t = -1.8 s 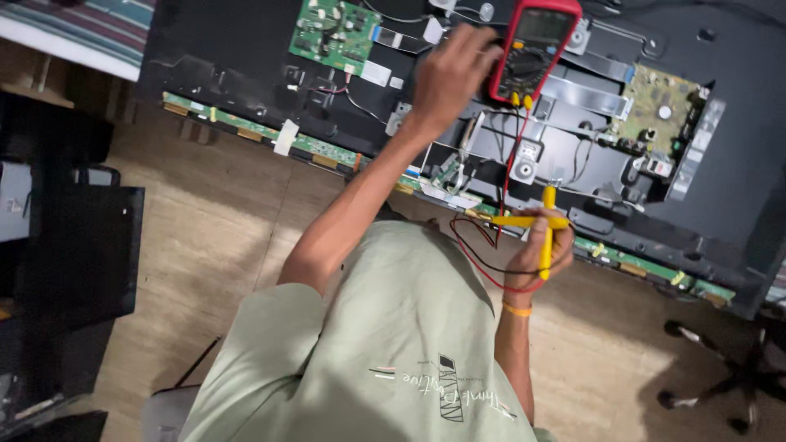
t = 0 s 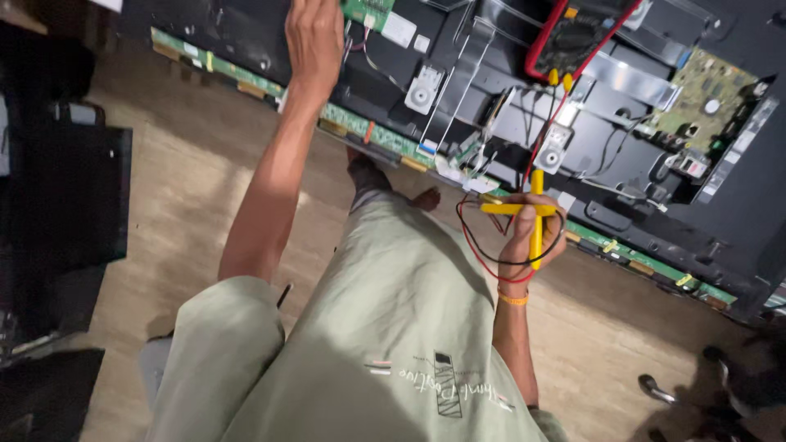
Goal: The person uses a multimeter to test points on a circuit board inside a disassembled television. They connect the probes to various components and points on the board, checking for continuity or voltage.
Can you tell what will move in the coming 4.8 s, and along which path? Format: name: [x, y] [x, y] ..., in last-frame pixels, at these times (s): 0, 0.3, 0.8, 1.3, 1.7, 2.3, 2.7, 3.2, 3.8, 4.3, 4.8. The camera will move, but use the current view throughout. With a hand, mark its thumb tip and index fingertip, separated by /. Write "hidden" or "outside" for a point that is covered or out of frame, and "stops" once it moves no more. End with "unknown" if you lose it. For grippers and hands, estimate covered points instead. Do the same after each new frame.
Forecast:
yellow probe with black lead: [515, 209] [475, 202] [379, 213] [283, 175] [280, 169] [313, 207] [299, 188] [304, 190] [331, 237] [318, 125] [324, 111]
yellow probe with red lead: [537, 220] [509, 207] [415, 205] [437, 242] [567, 225] [527, 132] [523, 141] [521, 142] [528, 148] [523, 134] [518, 231]
small black switch module: [496, 113] [496, 113] [496, 113] [496, 113] [496, 113] [504, 110] [499, 121] [500, 123] [505, 128] [487, 119] [481, 119]
left hand: [337, 3]/outside [379, 63]/[366, 18] [378, 235]/[387, 209] [278, 137]/[304, 129] [283, 143]/[279, 116] [311, 191]/[318, 162] [299, 176]/[305, 141] [305, 175]/[309, 140] [344, 236]/[353, 198] [336, 118]/[338, 99] [346, 107]/[348, 93]
right hand: [529, 207]/[531, 199] [475, 199]/[500, 184] [395, 199]/[406, 179] [426, 230]/[435, 216] [552, 199]/[563, 205] [497, 118]/[525, 120] [499, 123]/[519, 130] [502, 124]/[518, 132] [506, 134]/[524, 142] [506, 122]/[518, 117] [512, 217]/[534, 203]

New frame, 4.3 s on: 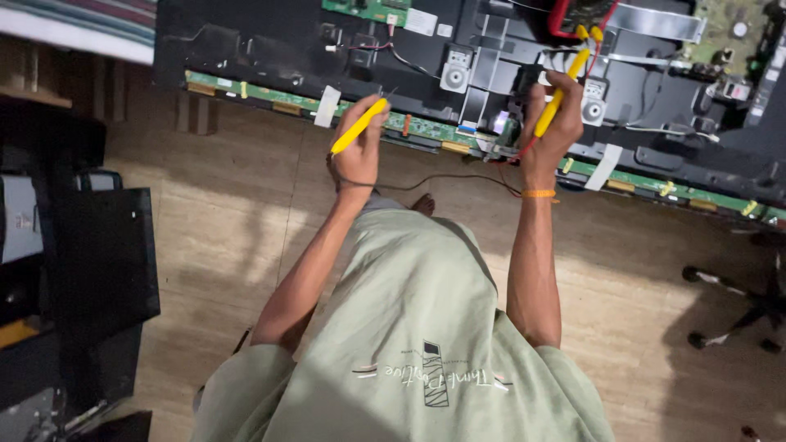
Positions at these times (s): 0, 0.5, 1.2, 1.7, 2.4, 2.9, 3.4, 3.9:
yellow probe with red lead: [561, 93] [574, 191] [495, 209] [484, 207] [486, 207] [485, 203] [474, 205] [471, 204]
right hand: [541, 86]/[553, 78] [566, 177]/[583, 159] [482, 173]/[490, 172] [474, 175]/[483, 173] [475, 174]/[484, 170] [474, 173]/[484, 169] [468, 173]/[476, 170] [466, 173]/[474, 171]

